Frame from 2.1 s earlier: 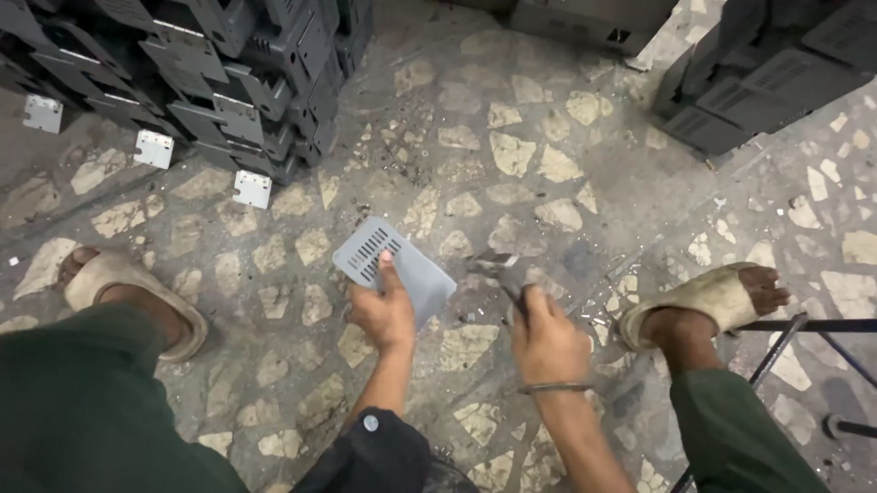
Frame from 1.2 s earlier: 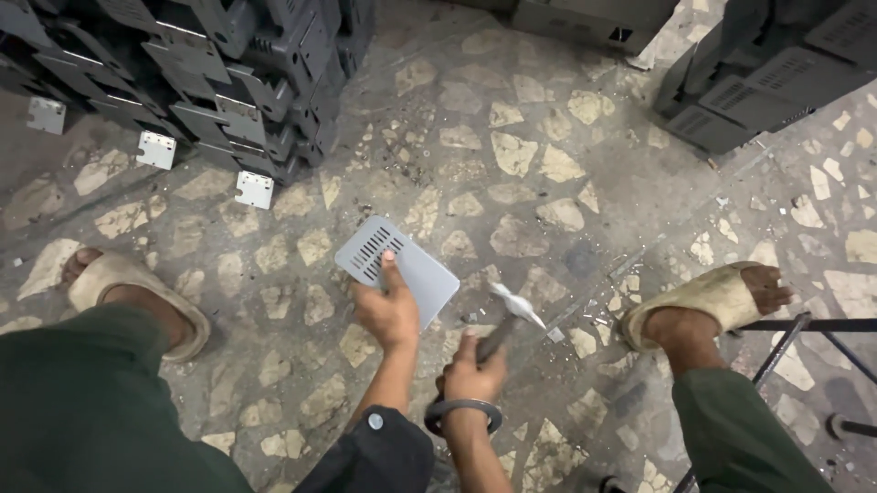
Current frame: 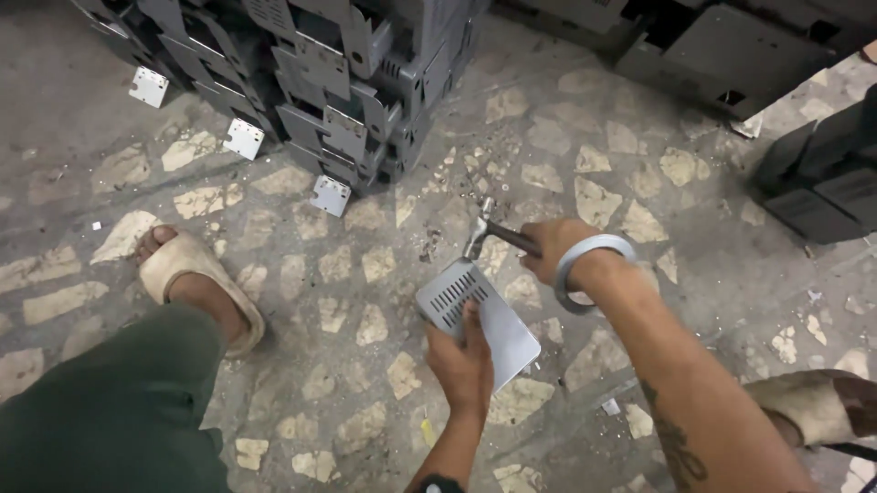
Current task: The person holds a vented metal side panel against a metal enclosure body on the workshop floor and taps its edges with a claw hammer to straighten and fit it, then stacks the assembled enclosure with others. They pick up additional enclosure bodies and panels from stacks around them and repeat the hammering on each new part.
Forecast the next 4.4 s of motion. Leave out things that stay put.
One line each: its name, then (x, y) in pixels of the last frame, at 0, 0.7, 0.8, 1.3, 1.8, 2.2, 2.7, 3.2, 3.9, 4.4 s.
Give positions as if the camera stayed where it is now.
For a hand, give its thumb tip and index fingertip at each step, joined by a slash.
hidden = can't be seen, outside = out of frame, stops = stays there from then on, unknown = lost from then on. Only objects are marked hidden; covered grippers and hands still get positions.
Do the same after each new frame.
hammer: (502, 234) (525, 221) (509, 246) (519, 178) (508, 175) (501, 221) (555, 182) (507, 239) (482, 180) (514, 197)
right hand: (525, 262)/(529, 242) (527, 256)/(541, 248) (519, 279)/(528, 261) (543, 208)/(546, 191) (526, 208)/(531, 191) (530, 248)/(529, 228) (551, 220)/(567, 215) (527, 269)/(531, 258) (524, 198)/(513, 179) (556, 222)/(551, 211)

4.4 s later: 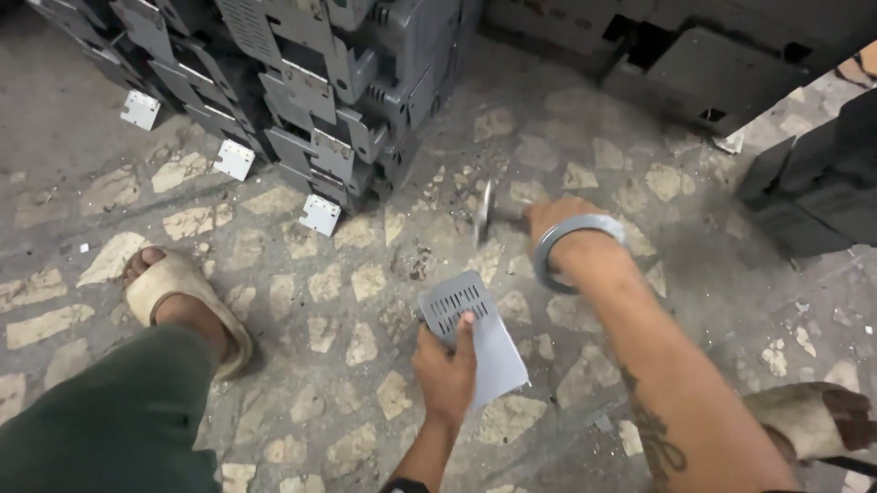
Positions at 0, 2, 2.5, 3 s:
gray vented metal enclosure: (474, 338) (729, 204) hidden hidden

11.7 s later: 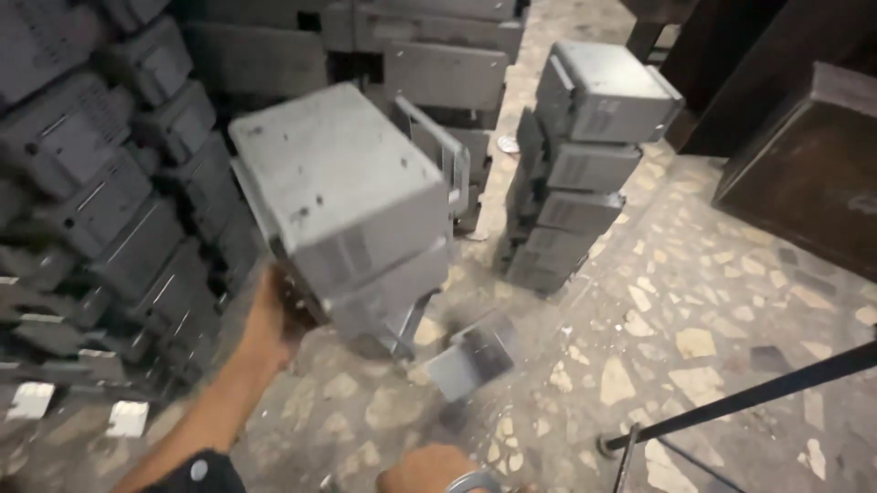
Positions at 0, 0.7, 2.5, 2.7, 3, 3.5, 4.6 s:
hammer: hidden outside hidden outside outside (241, 484) outside
gray vented metal enclosure: (469, 362) (469, 362) outside outside outside outside outside
stacked pair of metal enclosures: (349, 212) (334, 419) (261, 416) stops
dark open metal enclosure: (400, 326) (352, 295) stops
left hand: (276, 264)/(306, 269) (242, 474)/(258, 466) outside outside outside outside outside

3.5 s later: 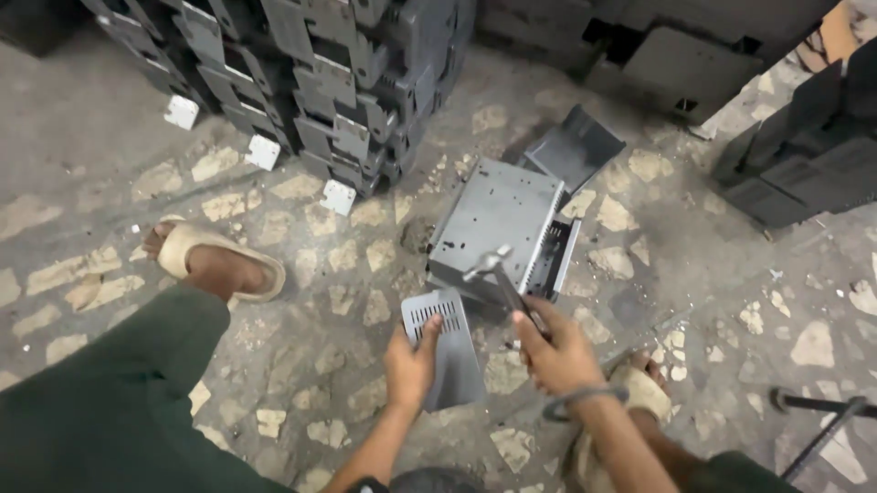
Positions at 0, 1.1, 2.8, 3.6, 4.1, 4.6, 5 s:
hammer: (504, 285) (477, 290) (732, 319) hidden hidden (764, 160) (658, 91)
gray vented metal enclosure: (444, 349) (445, 372) (554, 250) (483, 180) (548, 120) (597, 135) (561, 142)
stacked pair of metal enclosures: (502, 233) (502, 233) (502, 233) (502, 233) (502, 233) (734, 128) (730, 122)
left hand: (431, 322)/(421, 329) (433, 341)/(419, 337) (560, 219)/(553, 236) (518, 147)/(488, 156) (563, 70)/(537, 101) (618, 90)/(589, 115) (577, 102)/(557, 116)
right hand: (519, 317)/(520, 306) (490, 326)/(491, 305) (760, 419)/(761, 385) unknown

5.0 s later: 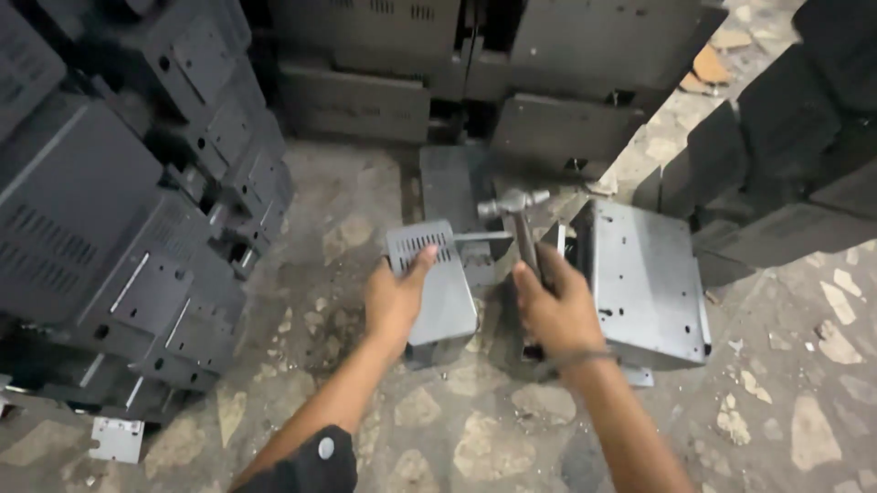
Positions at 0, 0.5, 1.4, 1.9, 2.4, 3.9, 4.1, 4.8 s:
hammer: (522, 230) (578, 229) (527, 289) (599, 352) (533, 350) (508, 371) (544, 375) (531, 318)
gray vented metal enclosure: (433, 285) (436, 304) (440, 299) (428, 289) (429, 298) stops
left hand: (429, 251)/(415, 262) (440, 271)/(438, 275) (423, 266)/(425, 271) (405, 268)/(400, 280) (407, 273)/(408, 279) stops
right hand: (516, 274)/(522, 254) (557, 263)/(567, 233) (513, 335)/(524, 306) (582, 327)/(575, 346) (529, 346)/(532, 357) (485, 355)/(485, 372) (528, 347)/(520, 371) (520, 329)/(530, 324)

